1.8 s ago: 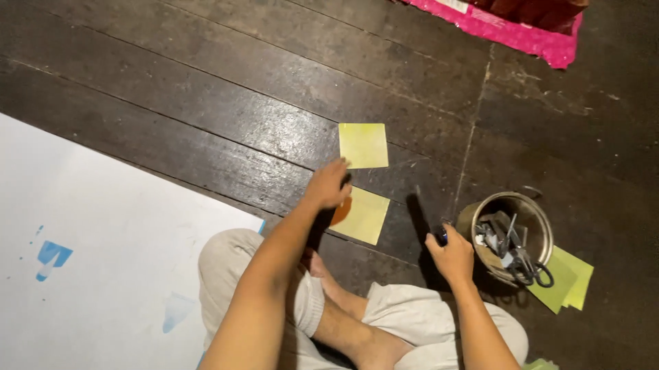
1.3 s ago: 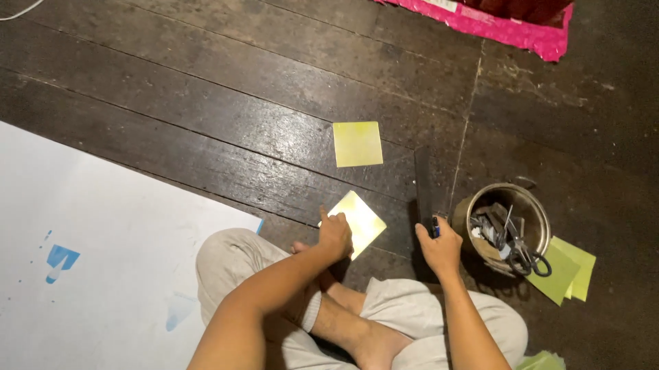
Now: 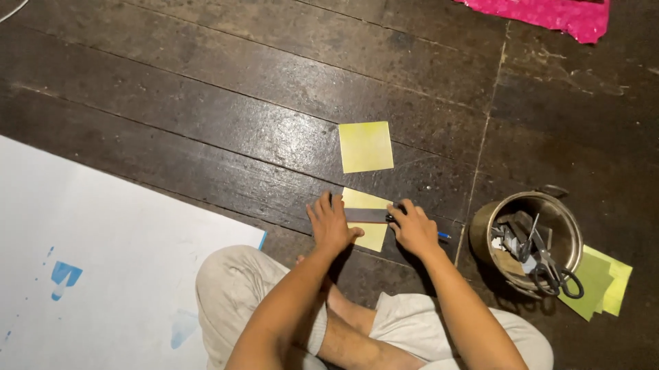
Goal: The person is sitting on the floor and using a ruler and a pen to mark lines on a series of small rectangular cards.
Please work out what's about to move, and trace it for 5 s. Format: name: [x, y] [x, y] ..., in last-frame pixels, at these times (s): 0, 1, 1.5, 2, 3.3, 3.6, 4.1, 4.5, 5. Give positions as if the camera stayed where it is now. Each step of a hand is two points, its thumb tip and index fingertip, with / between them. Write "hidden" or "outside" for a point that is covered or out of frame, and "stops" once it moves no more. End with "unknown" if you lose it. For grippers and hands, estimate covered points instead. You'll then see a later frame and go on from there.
metal ruler: [367, 216] [364, 203] [366, 206] [367, 202] [454, 208] [434, 203] [387, 205] [375, 200] [367, 196]
blue pen: [422, 228] [410, 220] [364, 217] [426, 234] [459, 236] [444, 232] [428, 228] [413, 220] [411, 218]
left hand: [362, 234]/[340, 198] [340, 195]/[331, 180] [337, 195]/[329, 183] [341, 193]/[330, 179] [372, 243]/[361, 207] [377, 236]/[358, 201] [377, 235]/[356, 202] [376, 238]/[358, 214] [350, 193]/[345, 189]
right hand: [393, 225]/[390, 210] [410, 205]/[401, 201] [353, 216]/[359, 217] [417, 231]/[418, 231] [444, 238]/[456, 222] [428, 229]/[442, 214] [397, 222]/[400, 205] [387, 216]/[384, 196] [386, 214]/[382, 193]

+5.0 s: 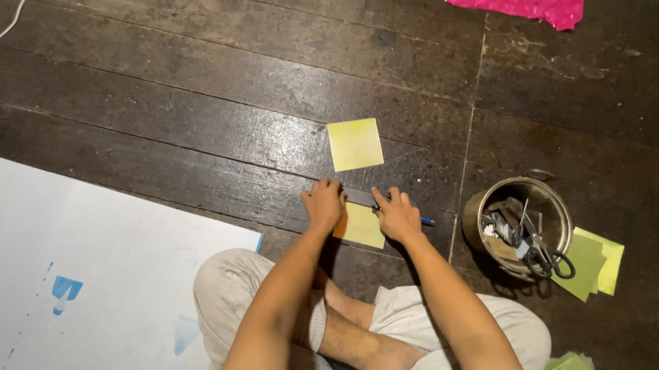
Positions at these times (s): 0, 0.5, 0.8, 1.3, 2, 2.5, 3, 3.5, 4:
metal ruler: [360, 196] [365, 201] [366, 201] [367, 200] [369, 205] [427, 204] [439, 204] [399, 216] [374, 209]
blue pen: [405, 216] [393, 216] [373, 213] [364, 212] [419, 234] [441, 237] [446, 237] [443, 243] [421, 229]
left hand: [343, 195]/[338, 191] [338, 194]/[329, 181] [338, 194]/[328, 181] [338, 193]/[328, 180] [337, 203]/[343, 193] [353, 221]/[362, 198] [365, 252]/[358, 214] [360, 234]/[357, 203] [362, 238]/[345, 201]
right hand: [379, 213]/[375, 193] [394, 195]/[385, 202] [376, 199]/[366, 211] [357, 213]/[364, 214] [398, 224]/[396, 202] [432, 235]/[445, 219] [433, 234]/[449, 220] [413, 230]/[418, 210] [394, 223]/[389, 208]

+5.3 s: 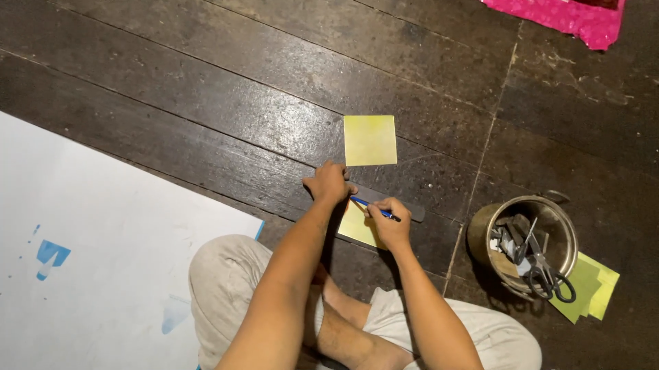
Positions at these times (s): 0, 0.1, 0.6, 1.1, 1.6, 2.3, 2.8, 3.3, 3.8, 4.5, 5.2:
yellow-green square card: [368, 217] [368, 217] [368, 217] [368, 217] [374, 211] [366, 190] [527, 226] [581, 284] stops
yellow-green square card: [370, 140] [370, 140] [370, 140] [370, 140] [370, 140] [370, 140] [370, 140] [377, 168] [360, 206] [364, 210] [364, 210]
metal ruler: [378, 199] [378, 199] [380, 200] [363, 220] [337, 250] [337, 250] [337, 250] [341, 253] [345, 256] [383, 200] [368, 197]
blue pen: [375, 209] [376, 209] [436, 237] [445, 228] [415, 231] [391, 192] [537, 301] [447, 280] [382, 266] [429, 231] [416, 219]
left hand: [354, 191]/[346, 179] [354, 191]/[346, 178] [356, 190]/[349, 174] [333, 227]/[337, 215] [369, 213]/[350, 188] [361, 194]/[334, 178] [418, 194]/[409, 178] [369, 204]/[373, 169] [357, 221]/[359, 189] [354, 207]/[343, 177] [358, 208]/[345, 180]
right hand: [367, 210]/[376, 212] [369, 210]/[378, 212] [428, 235]/[435, 238] [431, 220]/[435, 212] [370, 241]/[390, 198] [367, 206]/[396, 180] [552, 260]/[563, 252] [596, 296]/[626, 307] [356, 271]/[358, 253] [399, 223]/[399, 203] [379, 210]/[384, 196]

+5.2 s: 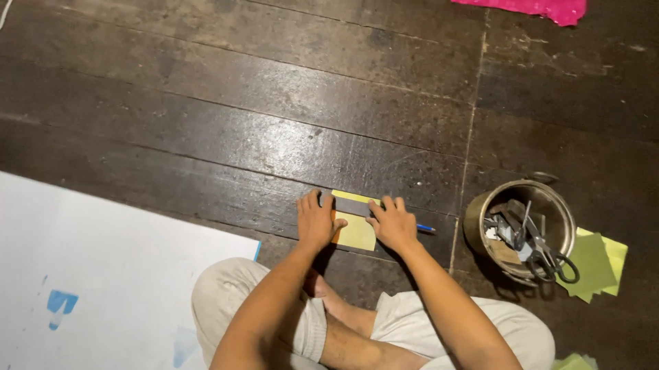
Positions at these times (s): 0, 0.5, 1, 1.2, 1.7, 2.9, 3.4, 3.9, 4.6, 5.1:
metal ruler: [358, 209] [353, 201] [361, 205] [365, 209] [362, 207] [442, 198] [417, 199] [397, 207] [356, 206] [351, 204]
blue pen: [407, 224] [406, 220] [380, 211] [354, 217] [398, 226] [442, 228] [422, 227] [431, 238] [398, 221] [398, 219]
left hand: [346, 223]/[330, 196] [334, 197]/[328, 191] [334, 200]/[323, 187] [332, 200]/[321, 188] [331, 200]/[320, 188] [363, 244]/[355, 208] [360, 236]/[344, 205] [347, 239]/[344, 205] [347, 244]/[327, 204] [340, 223]/[327, 201]
right hand: [369, 220]/[371, 206] [367, 212]/[371, 198] [380, 203]/[371, 210] [347, 221]/[356, 220] [392, 226]/[394, 225] [425, 229]/[450, 209] [411, 228]/[429, 202] [402, 230]/[407, 204] [369, 220]/[366, 203] [368, 217]/[364, 200]

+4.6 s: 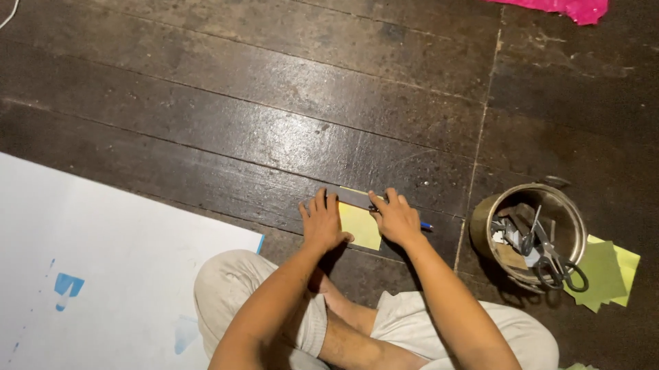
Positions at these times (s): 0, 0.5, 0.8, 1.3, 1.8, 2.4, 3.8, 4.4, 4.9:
metal ruler: [361, 200] [356, 198] [359, 195] [365, 197] [361, 203] [366, 204] [448, 199] [415, 200] [372, 195]
blue pen: [404, 218] [404, 216] [404, 214] [418, 220] [380, 217] [369, 215] [458, 226] [429, 220] [406, 211]
left hand: [351, 238]/[333, 196] [345, 216]/[334, 194] [335, 192]/[331, 183] [333, 191]/[328, 182] [324, 183]/[328, 180] [323, 182]/[329, 181] [353, 238]/[358, 203] [359, 234]/[350, 196] [362, 234]/[344, 195]
right hand: [374, 215]/[372, 197] [373, 212]/[371, 195] [374, 209]/[372, 193] [390, 213]/[392, 199] [367, 212]/[367, 218] [358, 215]/[363, 218] [435, 227]/[450, 220] [410, 223]/[425, 212] [381, 212]/[377, 197]

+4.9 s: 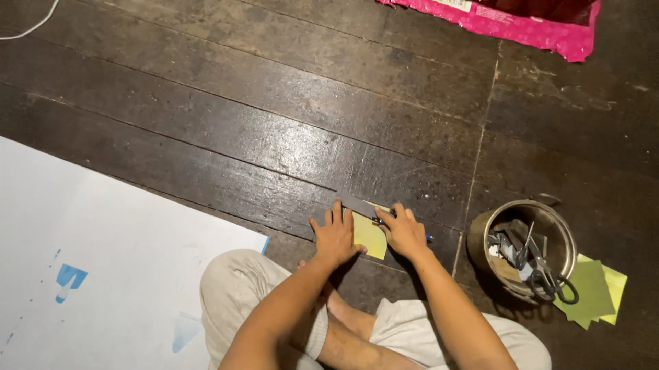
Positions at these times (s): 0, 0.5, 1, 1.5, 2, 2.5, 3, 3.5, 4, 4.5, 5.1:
metal ruler: [373, 212] [372, 214] [371, 209] [377, 215] [374, 211] [378, 208] [409, 217] [446, 215] [439, 223] [439, 219] [420, 213]
blue pen: [406, 228] [405, 227] [391, 216] [370, 224] [372, 221] [437, 246] [454, 257] [451, 247] [448, 248] [449, 244] [434, 241]
left hand: [363, 249]/[347, 210] [364, 250]/[349, 210] [342, 201]/[336, 190] [346, 204]/[335, 187] [345, 202]/[333, 186] [351, 199]/[345, 181] [391, 221]/[387, 202] [366, 248]/[370, 218] [374, 254]/[376, 206] [356, 217]/[350, 202] [353, 225]/[349, 215]
right hand: [381, 228]/[377, 214] [383, 227]/[378, 213] [381, 216]/[382, 205] [363, 225]/[370, 226] [364, 221]/[369, 222] [432, 238]/[434, 241] [424, 244]/[432, 208] [433, 244]/[450, 232] [428, 249]/[445, 236] [428, 244]/[446, 230] [417, 240]/[427, 219]

